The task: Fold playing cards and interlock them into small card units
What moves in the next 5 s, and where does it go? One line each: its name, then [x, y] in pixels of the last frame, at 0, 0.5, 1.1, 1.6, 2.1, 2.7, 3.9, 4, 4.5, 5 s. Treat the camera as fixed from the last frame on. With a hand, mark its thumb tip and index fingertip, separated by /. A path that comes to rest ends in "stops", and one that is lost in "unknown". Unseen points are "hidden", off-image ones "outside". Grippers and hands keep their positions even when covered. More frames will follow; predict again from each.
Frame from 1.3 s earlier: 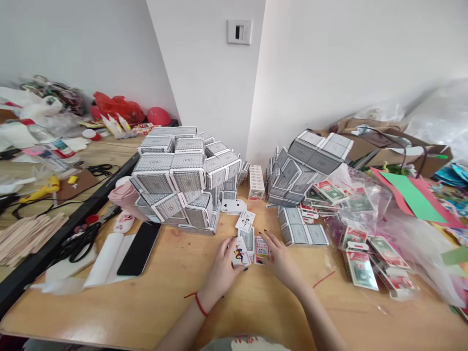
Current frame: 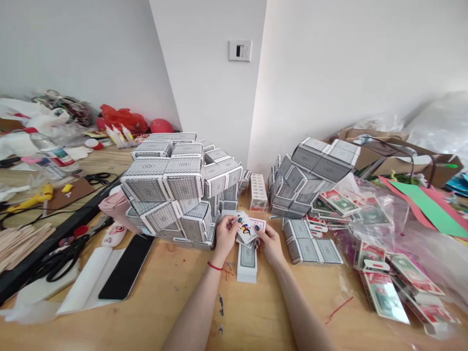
joker playing card: [246, 230] [246, 230] [243, 219] [246, 225] stops
red and yellow printed card: [257, 227] [261, 221] [258, 217] [256, 228] [254, 230] [252, 230] stops
left hand: [240, 221]/[238, 221] [239, 221]/[238, 221] [238, 223]/[234, 210] [243, 225]/[244, 215] [247, 229]/[248, 224] [243, 227]/[244, 225] stops
right hand: [258, 230]/[255, 227] [270, 224]/[266, 225] [264, 230]/[264, 220] [260, 227]/[263, 228] [259, 228]/[260, 235] [259, 227]/[257, 232] [257, 228]/[254, 228] stops

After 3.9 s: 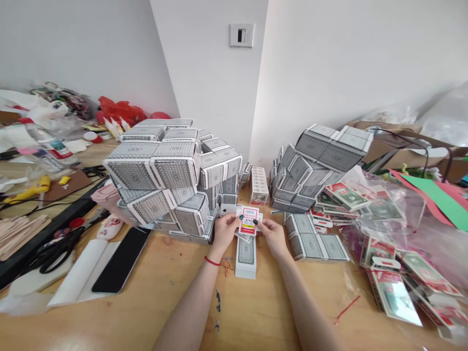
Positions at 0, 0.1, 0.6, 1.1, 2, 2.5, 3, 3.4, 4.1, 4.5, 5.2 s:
left hand: [242, 219]/[243, 217] [242, 219]/[244, 218] [242, 219]/[244, 218] [243, 219]/[244, 219] [243, 221]/[248, 219] [247, 225]/[248, 221] [246, 222]/[243, 227] [242, 220]/[242, 231] [247, 224]/[248, 227] [241, 218]/[243, 227] [244, 221]/[246, 230]

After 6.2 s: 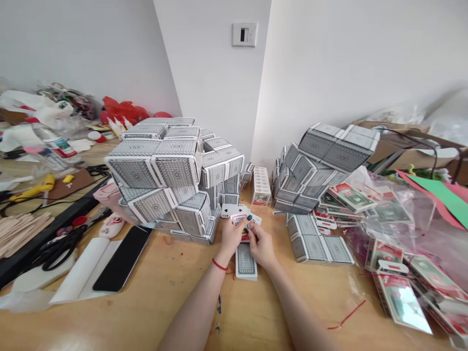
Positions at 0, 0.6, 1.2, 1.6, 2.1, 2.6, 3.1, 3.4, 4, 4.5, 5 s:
joker playing card: [244, 228] [249, 225] [251, 229] [251, 229] [251, 231] [249, 236] [250, 232] [249, 233] [251, 222] [249, 229] [248, 232]
red and yellow printed card: [244, 229] [249, 225] [251, 229] [251, 229] [251, 231] [249, 237] [250, 233] [249, 234] [241, 217] [246, 226] [248, 231]
left hand: [248, 219]/[247, 217] [243, 220]/[247, 211] [245, 220]/[246, 217] [245, 221]/[247, 215] [245, 222]/[249, 220] [245, 226]/[248, 230] [251, 223]/[251, 225] [246, 223]/[247, 230] [245, 219]/[244, 217] [246, 223]/[246, 223] [244, 221]/[246, 221]
right hand: [248, 231]/[245, 235] [256, 223]/[256, 226] [257, 222]/[257, 221] [257, 223]/[255, 218] [258, 224]/[257, 223] [252, 226]/[254, 230] [254, 225]/[254, 225] [252, 227]/[252, 228] [253, 225]/[256, 225] [255, 224]/[253, 225] [252, 227]/[249, 226]

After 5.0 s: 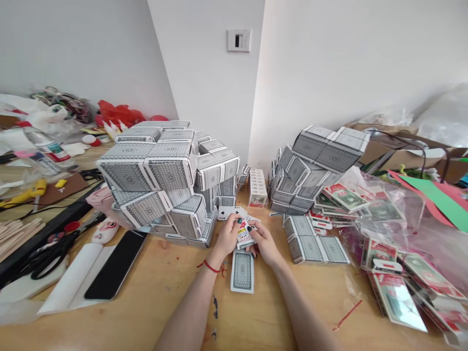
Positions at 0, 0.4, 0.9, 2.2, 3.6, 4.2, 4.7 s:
joker playing card: [245, 234] [244, 228] [245, 230] [241, 234] [244, 224] [245, 225] [248, 229]
red and yellow printed card: [244, 233] [244, 227] [245, 229] [241, 234] [247, 223] [247, 224] [250, 229]
left hand: [240, 224]/[243, 223] [237, 221]/[240, 225] [237, 224]/[241, 222] [233, 219]/[239, 221] [239, 220]/[242, 215] [237, 222]/[240, 211] [243, 225]/[250, 217]

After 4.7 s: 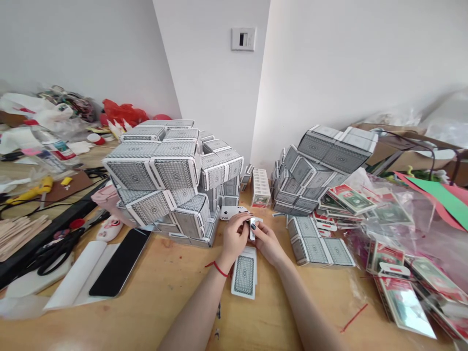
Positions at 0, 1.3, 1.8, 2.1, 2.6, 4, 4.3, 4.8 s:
left hand: [246, 225]/[253, 217] [251, 235]/[251, 237] [250, 237]/[250, 238] [250, 236]/[251, 237] [250, 236]/[251, 239] [251, 230]/[256, 222] [252, 232]/[251, 215] [256, 239]/[254, 218]
right hand: [254, 228]/[253, 229] [260, 223]/[258, 217] [256, 225]/[255, 218] [257, 225]/[253, 218] [256, 226]/[253, 221] [247, 237]/[258, 214] [256, 228]/[258, 214] [257, 233]/[258, 214]

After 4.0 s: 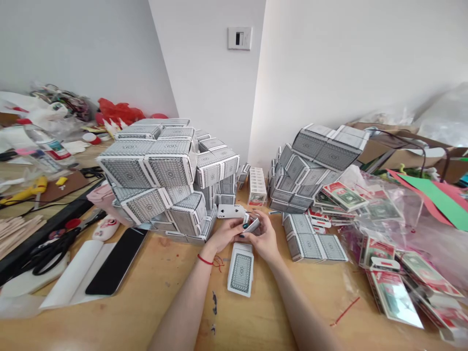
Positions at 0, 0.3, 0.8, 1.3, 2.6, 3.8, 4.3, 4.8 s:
red and yellow printed card: [252, 225] [252, 224] [251, 225] [250, 225] [248, 220] [245, 224] [246, 228] [245, 232]
left hand: [247, 227]/[252, 220] [248, 230]/[248, 213] [252, 237]/[251, 216] [245, 234]/[249, 216] [242, 228]/[245, 211] [237, 218]/[238, 216] [238, 219]/[242, 215] [239, 222]/[242, 220]
right hand: [243, 234]/[254, 212] [252, 226]/[254, 212] [253, 230]/[254, 212] [253, 225]/[250, 216] [250, 228]/[249, 216] [251, 228]/[247, 222] [251, 225]/[248, 225] [249, 227]/[249, 228]

